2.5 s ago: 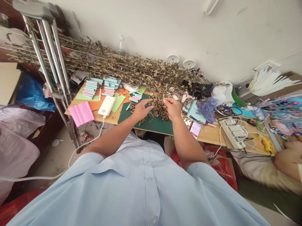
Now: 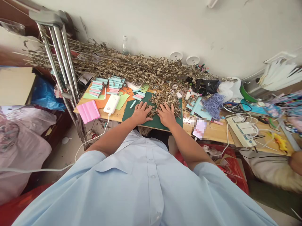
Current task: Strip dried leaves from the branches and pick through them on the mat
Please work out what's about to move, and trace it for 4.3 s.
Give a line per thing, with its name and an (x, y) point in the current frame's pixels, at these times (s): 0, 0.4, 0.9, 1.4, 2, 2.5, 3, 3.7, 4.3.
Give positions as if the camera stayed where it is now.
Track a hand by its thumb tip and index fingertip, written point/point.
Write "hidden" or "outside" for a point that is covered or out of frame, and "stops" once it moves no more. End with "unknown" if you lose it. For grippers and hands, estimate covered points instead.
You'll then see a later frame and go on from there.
left hand: (152, 120)/(152, 107) (150, 112)/(153, 106) (150, 118)/(152, 106) (144, 110)/(149, 108) (145, 115)/(150, 104) (148, 115)/(152, 107) (149, 115)/(152, 107) (153, 120)/(154, 107) (149, 109)/(152, 109)
right hand: (160, 115)/(156, 110) (164, 111)/(159, 105) (154, 115)/(152, 108) (156, 111)/(152, 108) (154, 110)/(151, 106) (151, 113)/(148, 109) (158, 102)/(156, 101) (153, 116)/(152, 106) (153, 106)/(151, 103)

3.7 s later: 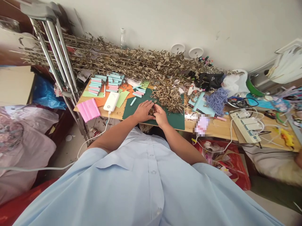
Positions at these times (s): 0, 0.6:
left hand: (154, 117)/(154, 104) (150, 107)/(153, 106)
right hand: (154, 114)/(153, 103) (153, 103)/(151, 100)

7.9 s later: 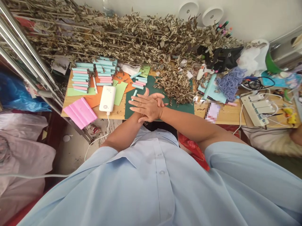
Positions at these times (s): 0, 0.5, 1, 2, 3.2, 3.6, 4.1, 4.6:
small clump of dried leaves: hidden hidden hidden (142, 107) (154, 104) (159, 106) (156, 106) (154, 105)

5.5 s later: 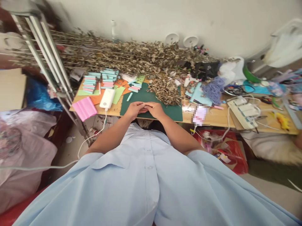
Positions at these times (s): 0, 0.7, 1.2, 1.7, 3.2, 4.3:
left hand: (146, 103)/(147, 105) (146, 99)/(146, 104) (144, 98)/(144, 102) (144, 97)/(145, 103) (147, 101)/(147, 105) (144, 99)/(145, 104)
right hand: (145, 107)/(142, 105) (146, 101)/(146, 102) (147, 99)/(145, 101) (148, 99)/(147, 100) (146, 106)/(143, 104) (147, 101)/(146, 101)

